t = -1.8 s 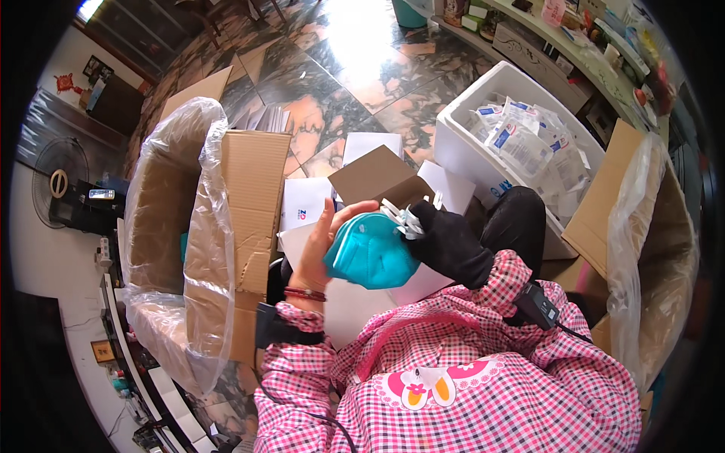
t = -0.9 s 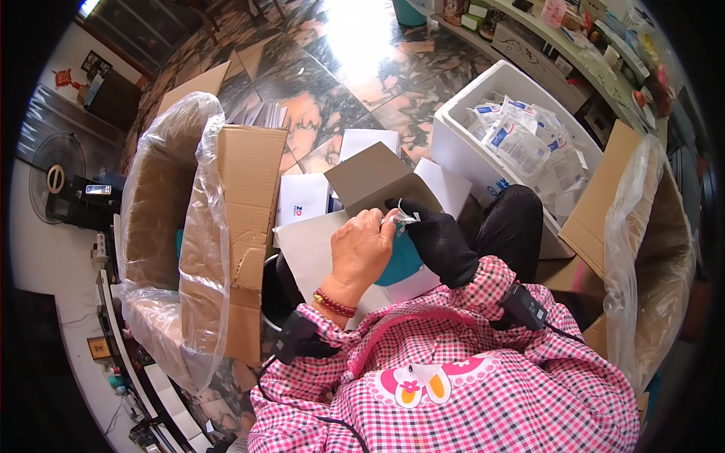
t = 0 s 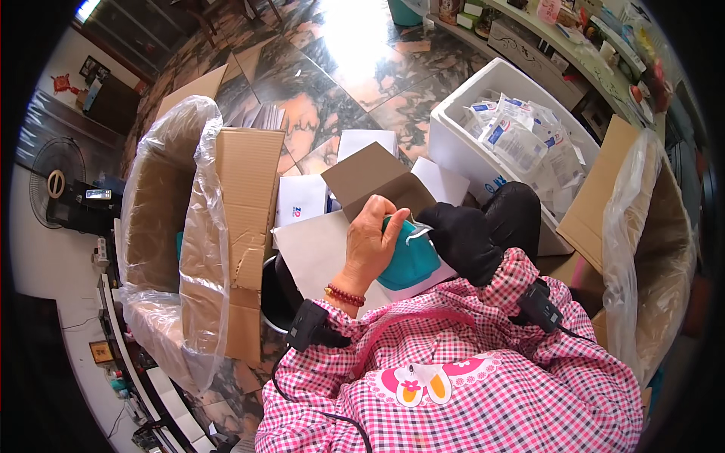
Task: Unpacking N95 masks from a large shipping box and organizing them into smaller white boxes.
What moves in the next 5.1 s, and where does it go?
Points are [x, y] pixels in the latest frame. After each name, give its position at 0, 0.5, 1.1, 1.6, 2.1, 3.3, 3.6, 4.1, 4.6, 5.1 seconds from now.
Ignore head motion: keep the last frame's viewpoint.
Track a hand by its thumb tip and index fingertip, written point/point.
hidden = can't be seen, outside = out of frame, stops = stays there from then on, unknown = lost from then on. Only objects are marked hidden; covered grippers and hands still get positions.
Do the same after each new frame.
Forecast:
stack of teal masks: [408, 256] [395, 263] [394, 262] [407, 272] [385, 245] [388, 246] [349, 254] [420, 287] [392, 276] [397, 279]
single teal mask: hidden hidden hidden hidden hidden [442, 286] [451, 267] [450, 249] [426, 258] [430, 260]
bundle of white elastic straps: [419, 231] [405, 260] [410, 286] [417, 238] [409, 292] [427, 222] [449, 221] [443, 189] [426, 218] [416, 228]
left hand: [404, 208]/[391, 218] [386, 203]/[382, 221] [388, 207]/[385, 228] [412, 215]/[401, 228] [379, 194]/[383, 217] [368, 196]/[374, 209] [335, 197]/[349, 209] [426, 236]/[413, 224] [405, 237]/[383, 212] [409, 233]/[400, 234]
right hand: [426, 232]/[420, 218] [414, 251]/[405, 249] [417, 277]/[406, 270] [410, 252]/[412, 244] [390, 300]/[394, 292] [406, 237]/[404, 236] [433, 211]/[425, 229] [427, 205]/[421, 187] [423, 235]/[426, 228] [426, 233]/[422, 226]

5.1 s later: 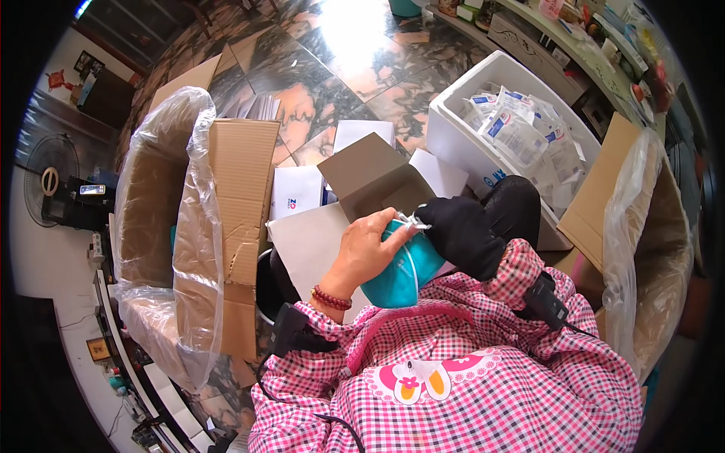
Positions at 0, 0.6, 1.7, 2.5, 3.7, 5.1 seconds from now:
stack of teal masks: [394, 275] [397, 259] [396, 258] [373, 246] [393, 256] [380, 245]
single teal mask: [428, 256] [421, 239] [419, 219] [418, 248] [436, 222] [451, 237]
bundle of white elastic straps: [415, 223] [417, 261] [417, 239] [413, 278] [442, 251] [427, 271]
left hand: [407, 228]/[398, 229] [392, 208]/[387, 225] [399, 201]/[393, 216] [359, 193]/[366, 220] [379, 214]/[381, 214] [366, 201]/[372, 209]
right hand: [424, 228]/[420, 221] [421, 269]/[414, 262] [428, 242]/[419, 236] [412, 288]/[411, 275] [439, 242]/[431, 228] [423, 293]/[417, 284]

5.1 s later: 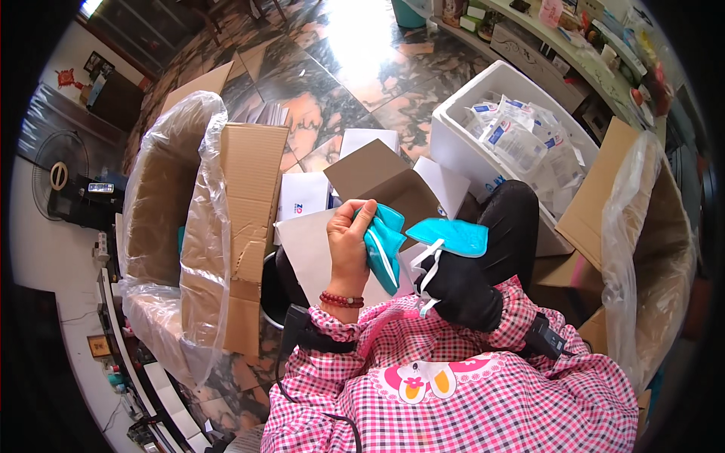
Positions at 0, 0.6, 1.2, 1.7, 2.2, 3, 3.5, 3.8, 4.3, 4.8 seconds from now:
stack of teal masks: [383, 243] [327, 252] [137, 220] hidden hidden hidden hidden hidden hidden hidden
single teal mask: [451, 237] [394, 242] [423, 225] [417, 217] [411, 253] [246, 214] [149, 232] hidden hidden hidden
bundle of white elastic straps: [427, 270] [447, 249] [452, 233] [430, 240] [434, 217] [435, 290] [688, 186] hidden hidden hidden
left hand: [370, 201]/[376, 209] [307, 210]/[335, 209] [92, 218]/[110, 203] [404, 248]/[401, 203] [406, 233]/[409, 224] [218, 202]/[223, 198] [137, 239]/[134, 229] [179, 239]/[178, 235] [175, 209]/[172, 201] [405, 250]/[395, 226]
right hand: [423, 291]/[417, 281] [444, 251]/[439, 243] [450, 226]/[443, 216] [421, 241]/[417, 247] [434, 230]/[431, 217] [423, 300]/[417, 284] unknown

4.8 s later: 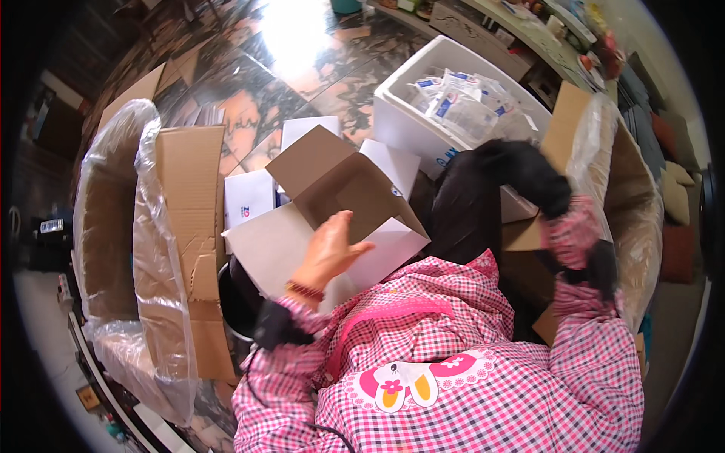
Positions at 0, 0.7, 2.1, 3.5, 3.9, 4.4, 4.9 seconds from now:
empty white ZD mask box: [346, 206] [356, 176] [411, 121] [351, 174] [351, 167] [364, 177] [398, 157]
left hand: [365, 239]/[350, 215] [368, 291]/[377, 285] [335, 221]/[358, 213] [343, 191]/[357, 184] [356, 195]/[353, 186] [316, 178]/[312, 148] [402, 215]/[405, 172]
right hand: [483, 179]/[483, 146] [431, 191]/[429, 174] [422, 139]/[407, 131] [379, 217]/[381, 199] [388, 189]/[388, 182] [400, 176]/[399, 168] [402, 139]/[394, 130]

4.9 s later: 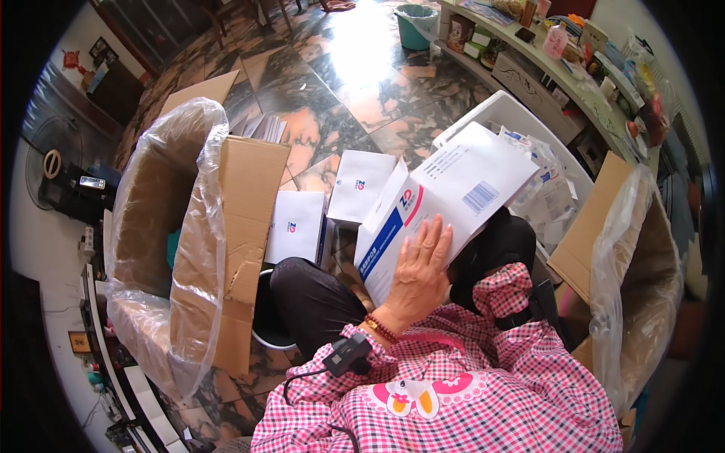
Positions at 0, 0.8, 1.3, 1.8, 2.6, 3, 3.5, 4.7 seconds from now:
empty white ZD mask box: [442, 210] [400, 192] [384, 94] [349, 128] stops
full white ZD mask box: [361, 186] [361, 186] [361, 186] [361, 186] [352, 155] [350, 129] [396, 153] [395, 217]
left hand: [436, 264]/[446, 226] [387, 225]/[407, 205] [352, 187]/[348, 162] [381, 233]/[378, 223] [346, 200]/[334, 198] [348, 186]/[333, 186] [373, 201]/[359, 189] [369, 248]/[359, 233]
right hand: [448, 194]/[442, 183] [499, 173]/[490, 171] [427, 92]/[420, 95] [406, 113]/[405, 116] [378, 196]/[381, 196] [373, 175]/[379, 165] [430, 207]/[449, 190] [387, 246]/[406, 205]

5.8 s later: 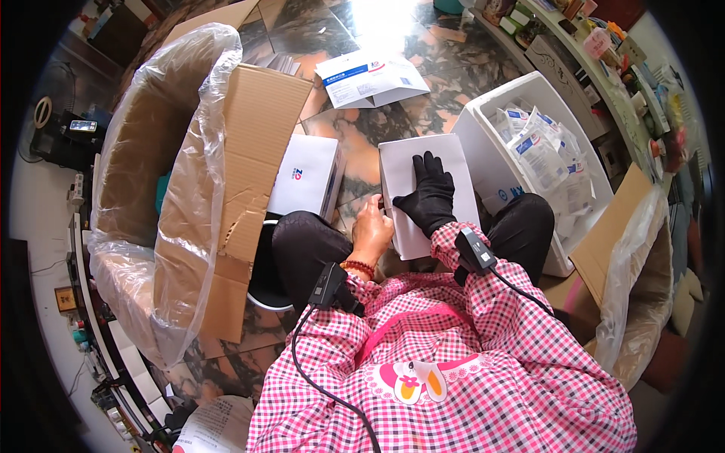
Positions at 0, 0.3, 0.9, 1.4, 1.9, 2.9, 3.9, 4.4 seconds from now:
full white ZD mask box: [428, 195] [428, 194] [425, 196] [426, 196] [427, 195] [438, 200] [426, 216] [411, 215]
left hand: [382, 216]/[377, 196] [383, 216]/[375, 188] [382, 216]/[370, 180] [381, 212]/[385, 180] [380, 205]/[379, 199] [395, 180]/[396, 141] [391, 264]/[394, 258] [402, 271]/[407, 269]
right hand: [401, 197]/[418, 157] [395, 196]/[419, 153] [389, 181]/[416, 138] [385, 201]/[394, 155] [436, 214]/[459, 182] [494, 233]/[492, 223] [440, 115]/[447, 124] [361, 153]/[373, 127]

